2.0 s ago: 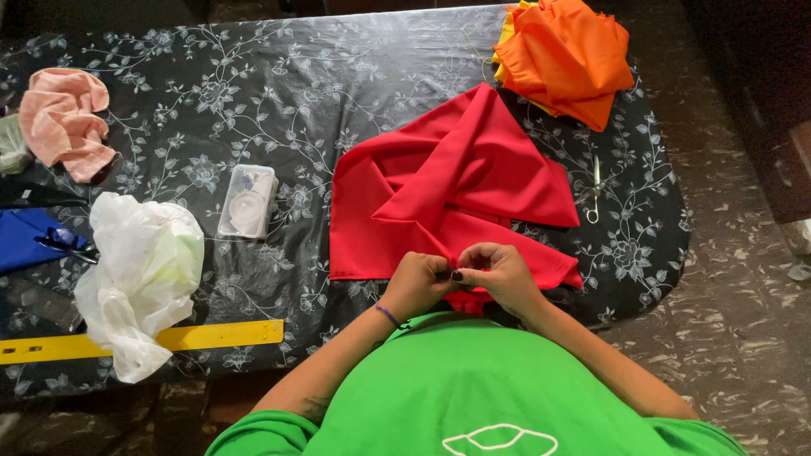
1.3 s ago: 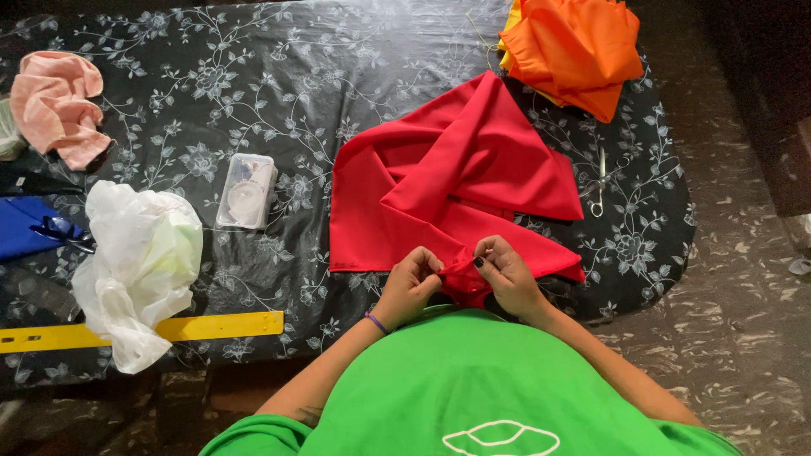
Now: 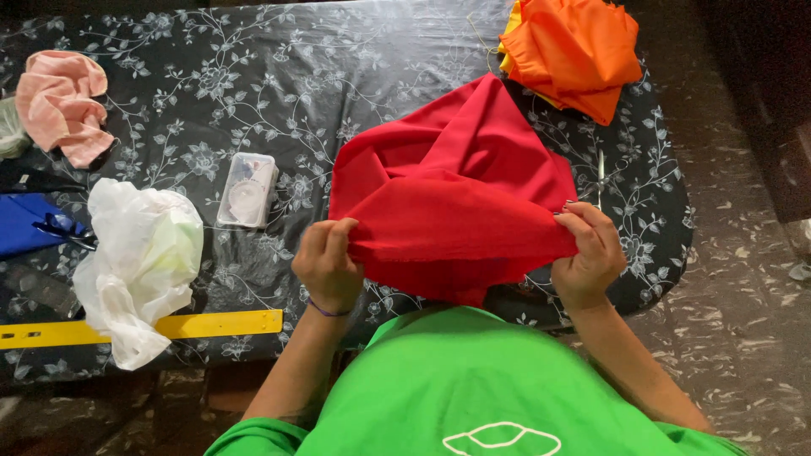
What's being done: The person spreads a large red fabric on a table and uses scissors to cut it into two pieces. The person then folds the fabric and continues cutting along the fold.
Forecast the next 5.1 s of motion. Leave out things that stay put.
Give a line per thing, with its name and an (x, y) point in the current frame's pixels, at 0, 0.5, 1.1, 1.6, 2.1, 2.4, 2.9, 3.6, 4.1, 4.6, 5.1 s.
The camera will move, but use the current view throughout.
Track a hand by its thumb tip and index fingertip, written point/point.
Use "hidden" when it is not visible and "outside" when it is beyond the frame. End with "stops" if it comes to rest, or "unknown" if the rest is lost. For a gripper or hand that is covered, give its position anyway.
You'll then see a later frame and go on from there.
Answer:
large red fabric: (452, 196) (461, 205) (461, 227) (502, 70) (501, 23) (443, 143) (443, 188) (428, 172) (426, 162) (425, 141) (419, 156)
left hand: (337, 233)/(354, 224) (314, 288)/(313, 241) (325, 298)/(345, 261) outside (254, 75)/(257, 55) (309, 207)/(328, 194) (343, 290)/(348, 279) (364, 162)/(340, 161) (360, 124)/(357, 132) (302, 98)/(301, 106) (330, 127)/(316, 129)
right hand: (561, 222)/(558, 214) (594, 302)/(596, 255) (629, 277)/(621, 289) outside (737, 43)/(721, 23) (587, 186)/(573, 173) (546, 295)/(531, 268) (514, 143)/(500, 141) (505, 117)/(504, 120) (538, 40)/(542, 37) (462, 133)/(470, 134)

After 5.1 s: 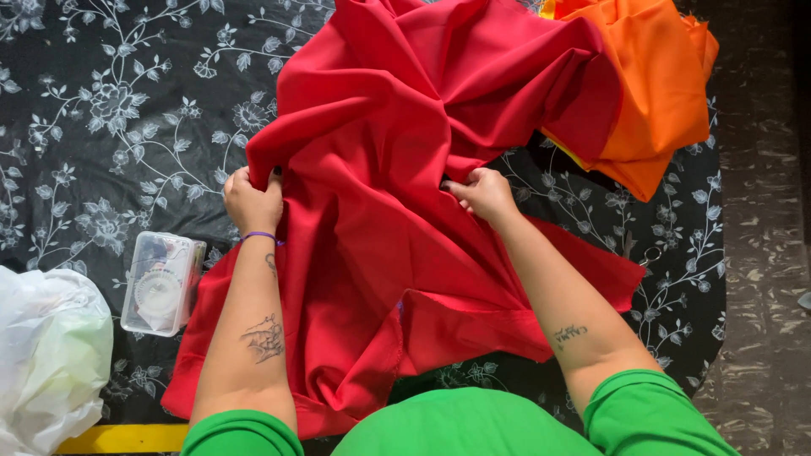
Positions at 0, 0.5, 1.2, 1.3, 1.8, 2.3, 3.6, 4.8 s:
large red fabric: (393, 215) (398, 203) (408, 209) (408, 203) (401, 202) (400, 204) (389, 238) (389, 245)
left hand: (276, 173)/(257, 174) (266, 160)/(306, 161) (227, 155)/(237, 149) (191, 146)/(197, 144) (431, 261)/(421, 205) (398, 261)/(382, 206) (359, 406)/(365, 377) (394, 384)/(387, 319)
right hand: (451, 189)/(462, 184) (416, 201)/(421, 190) (569, 105)/(573, 99) (594, 91)/(597, 82) (436, 246)/(443, 189) (487, 351)/(472, 286) (441, 427)/(448, 370) (473, 341)/(508, 301)

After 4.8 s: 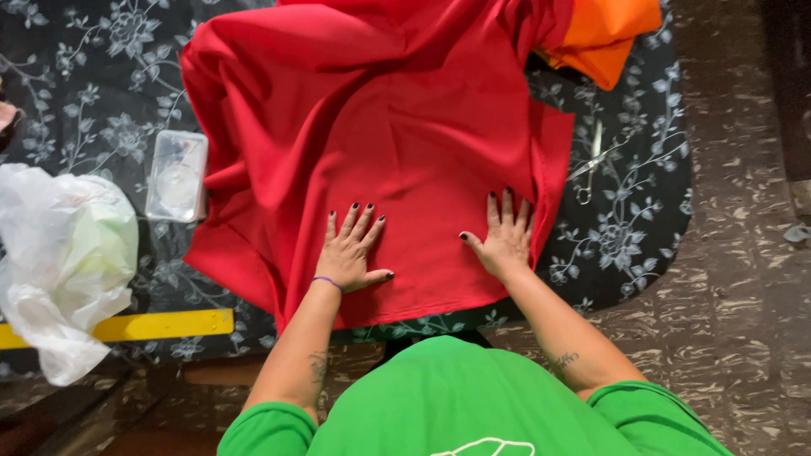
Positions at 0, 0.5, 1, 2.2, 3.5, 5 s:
large red fabric: (380, 158) (378, 159) (385, 157) (385, 157) (385, 157) (387, 187)
metal scissors: (593, 162) (596, 160) (600, 186) (498, 279) (399, 354) (424, 342)
left hand: (392, 276)/(382, 219) (414, 301)/(401, 246) (416, 296)/(399, 263) (483, 274)/(492, 268) (406, 321)/(416, 310) (403, 351)/(415, 325)
right hand: (462, 234)/(491, 195) (577, 191)/(602, 177) (591, 198)/(616, 193) (515, 295)/(517, 280) (421, 378)/(404, 343) (415, 355)/(420, 351)

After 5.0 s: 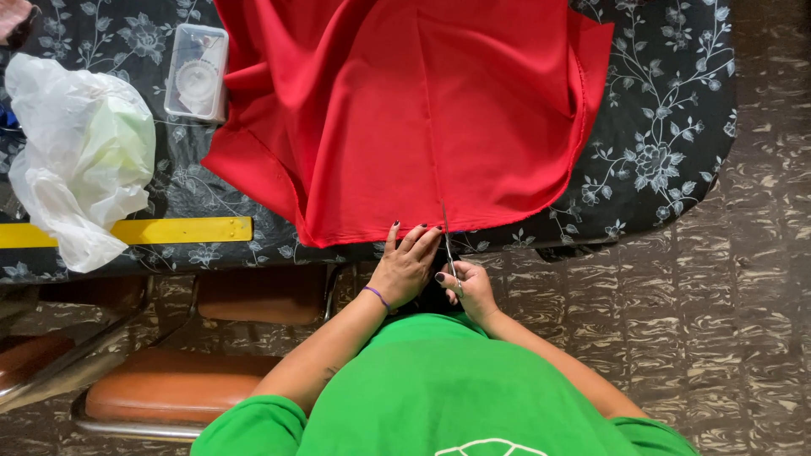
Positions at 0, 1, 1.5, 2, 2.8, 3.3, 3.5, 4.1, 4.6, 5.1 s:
metal scissors: (450, 253) (449, 253) (448, 253) (449, 253) (450, 237) (451, 228) stops
right hand: (438, 274)/(442, 273) (436, 274)/(440, 274) (437, 275)/(441, 275) (437, 276)/(442, 277) (439, 254)/(441, 259) (439, 248)/(441, 254) stops

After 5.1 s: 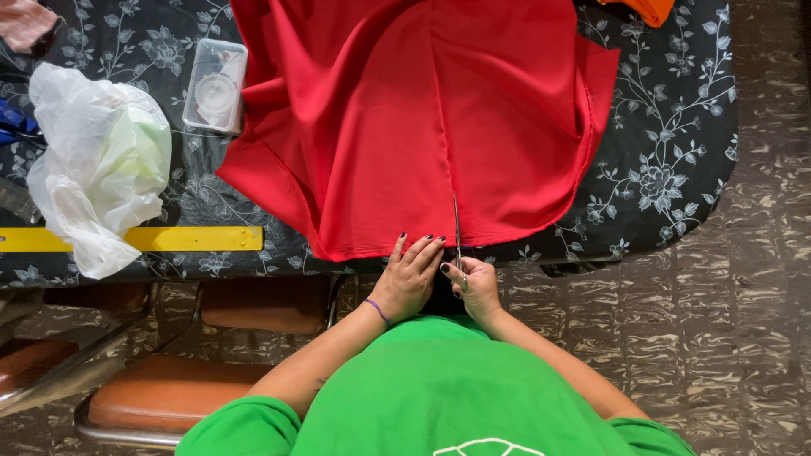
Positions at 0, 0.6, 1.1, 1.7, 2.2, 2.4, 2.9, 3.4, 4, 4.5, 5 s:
large red fabric: (418, 120) (417, 116) (418, 114) (418, 114) (419, 113) (418, 110) (420, 106) stops
metal scissors: (457, 243) (457, 244) (456, 223) (457, 219) (456, 220) (457, 218) (455, 218) (454, 200) stops
right hand: (441, 262)/(447, 268) (439, 262)/(445, 269) (442, 239)/(446, 250) (443, 232)/(449, 246) (442, 235)/(448, 244) (441, 236)/(447, 244) (438, 236)/(445, 244) (441, 216)/(449, 231) (441, 211)/(448, 224) stops

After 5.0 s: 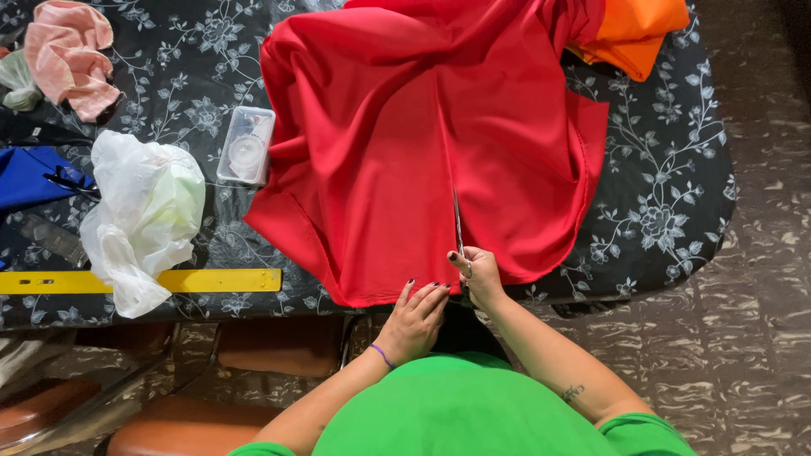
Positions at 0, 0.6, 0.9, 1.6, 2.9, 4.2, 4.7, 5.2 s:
large red fabric: (426, 155) (418, 148) (416, 147) (414, 145) (414, 143) stops
metal scissors: (459, 237) (458, 221) (459, 219) (458, 218) (457, 200) (457, 189) (454, 179) (454, 177)
right hand: (446, 251)/(454, 264) (447, 233)/(460, 246) (448, 232)/(461, 245) (442, 237)/(451, 243) (446, 213)/(461, 226) (449, 202)/(459, 215) (446, 191)/(459, 205) (444, 191)/(457, 204)

